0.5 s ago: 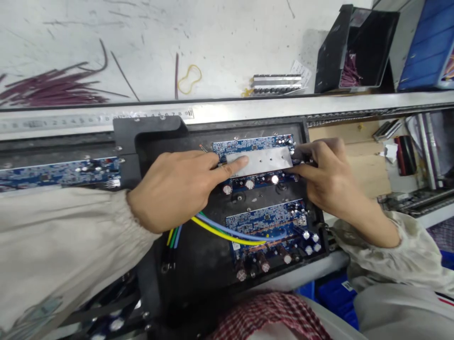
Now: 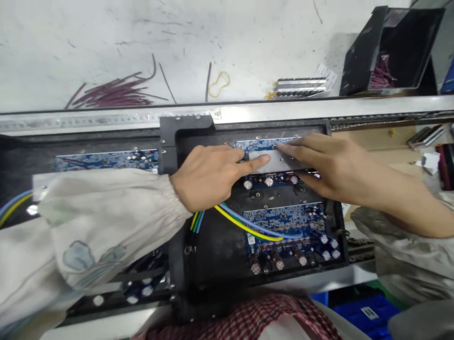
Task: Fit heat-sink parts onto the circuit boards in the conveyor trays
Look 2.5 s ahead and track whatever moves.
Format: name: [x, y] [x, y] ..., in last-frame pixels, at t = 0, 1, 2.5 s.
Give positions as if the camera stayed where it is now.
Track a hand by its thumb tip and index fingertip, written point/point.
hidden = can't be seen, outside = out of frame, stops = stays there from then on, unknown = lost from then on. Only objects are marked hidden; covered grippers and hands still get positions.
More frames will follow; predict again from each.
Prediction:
left hand: [231, 169]/[262, 158] [228, 170]/[263, 162] [291, 167]/[290, 159]
right hand: [299, 170]/[282, 147] [293, 169]/[270, 151] [349, 140]/[302, 157]

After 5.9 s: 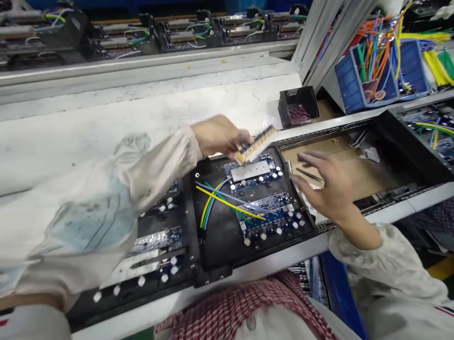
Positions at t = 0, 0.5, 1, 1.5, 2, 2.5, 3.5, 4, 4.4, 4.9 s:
aluminium heat sink with transistors: [256, 145] [257, 213] [300, 211] [284, 190] [285, 191] [282, 195] [277, 205] [245, 250] [174, 280] [172, 276]
left hand: [249, 140]/[248, 147] [255, 217]/[250, 212] [250, 200]/[250, 198] [252, 202]/[256, 203] [256, 215]/[255, 212] [254, 214]/[252, 215] [249, 240]/[247, 235] [211, 293]/[211, 282] [130, 323]/[135, 315] [129, 316]/[138, 308]
right hand: [296, 176]/[296, 160] [278, 214]/[264, 211] [277, 217]/[282, 208] [276, 209]/[276, 191] [267, 213]/[275, 194] [266, 215]/[274, 195] [274, 227]/[272, 203] [232, 282]/[239, 249] [151, 318]/[173, 280] [146, 316]/[164, 285]

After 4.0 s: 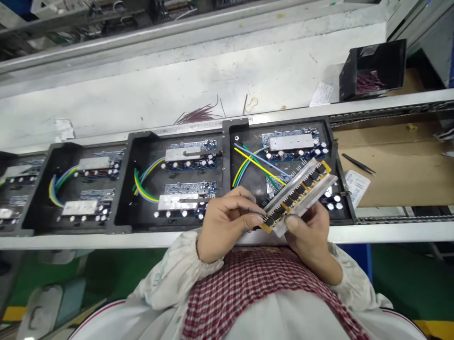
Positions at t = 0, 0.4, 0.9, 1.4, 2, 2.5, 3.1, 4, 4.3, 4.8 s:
aluminium heat sink with transistors: [297, 197] [232, 204] [229, 202] [229, 201] [225, 205] [293, 194] [290, 174] [260, 201] [261, 198] [262, 197]
yellow, green and blue wire bundle: [260, 164] [260, 164] [260, 164] [260, 164] [260, 164] [260, 164] [237, 184] [233, 203] [228, 227] [224, 233]
left hand: [265, 220]/[262, 215] [201, 223]/[203, 220] [198, 219]/[203, 218] [194, 218]/[198, 214] [196, 226]/[196, 219] [209, 207]/[213, 200] [246, 191]/[252, 194] [234, 198]/[240, 201] [237, 194]/[240, 199] [235, 184]/[239, 196]
right hand: [281, 221]/[284, 201] [214, 225]/[228, 207] [210, 224]/[224, 206] [219, 221]/[228, 202] [217, 224]/[227, 204] [270, 215]/[273, 190] [295, 197]/[294, 166] [280, 203]/[258, 186] [274, 203]/[260, 195] [274, 201]/[262, 195]

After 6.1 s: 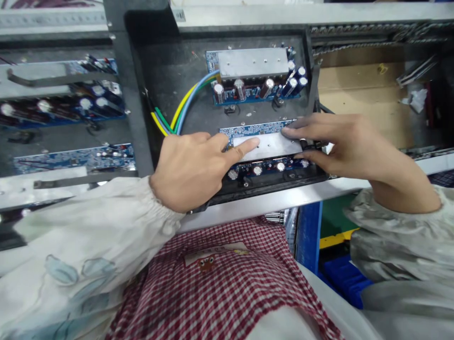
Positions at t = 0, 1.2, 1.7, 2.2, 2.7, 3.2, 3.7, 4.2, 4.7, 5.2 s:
yellow, green and blue wire bundle: [170, 133] [174, 132] [180, 129] [176, 132] [176, 128] [169, 131] [169, 134] [173, 135] [171, 133] [172, 131]
left hand: [225, 157]/[253, 144] [226, 155]/[252, 142] [235, 156]/[249, 146] [226, 154]/[256, 145] [217, 157]/[254, 144] [216, 155]/[258, 145] [222, 154]/[258, 143] [227, 155]/[257, 144] stops
right hand: [302, 151]/[282, 135] [292, 151]/[274, 139] [291, 148]/[270, 136] [289, 151]/[273, 134] [293, 149]/[273, 132] [291, 148]/[270, 133] [294, 150]/[271, 130] [295, 150]/[271, 132] [290, 150]/[270, 132] [291, 150]/[272, 132]

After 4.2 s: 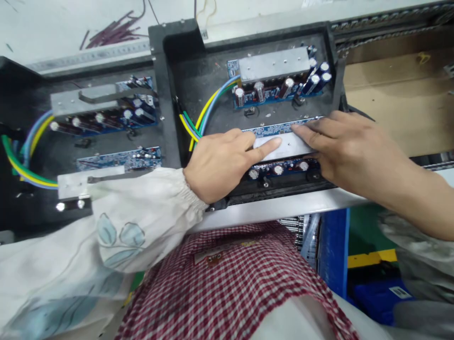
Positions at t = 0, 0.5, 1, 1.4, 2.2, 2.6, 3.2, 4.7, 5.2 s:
aluminium heat sink with transistors: [285, 145] [281, 144] [283, 145] [280, 148] [283, 150] [286, 150] outside hidden outside
yellow, green and blue wire bundle: [196, 135] [194, 133] [195, 132] [193, 130] [197, 136] [196, 137] [249, 123] hidden hidden
left hand: [244, 154]/[275, 142] [244, 152]/[274, 142] [244, 154]/[275, 142] [235, 154]/[251, 113] [233, 156]/[251, 113] [235, 155]/[252, 116] [289, 140]/[292, 143] unknown
right hand: [317, 147]/[289, 129] [311, 146]/[288, 129] [312, 146]/[291, 129] [301, 148]/[276, 136] [303, 148]/[280, 133] [303, 147]/[283, 133] outside [311, 214]/[310, 217] unknown

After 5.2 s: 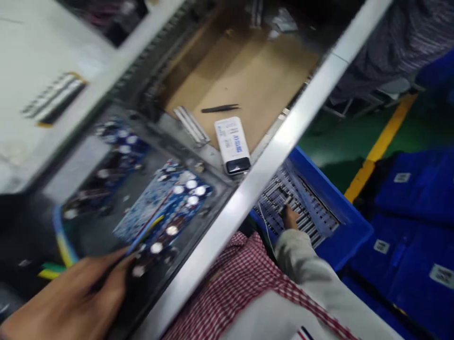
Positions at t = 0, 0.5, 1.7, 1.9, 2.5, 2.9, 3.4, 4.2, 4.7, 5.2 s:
aluminium heat sink with transistors: hidden hidden [46, 332] [41, 334] [60, 323] [63, 319] [57, 321] [83, 307] [95, 295] [96, 296]
yellow, green and blue wire bundle: hidden [25, 324] [41, 337] [46, 335] [54, 332] [57, 331] [54, 332] outside outside outside

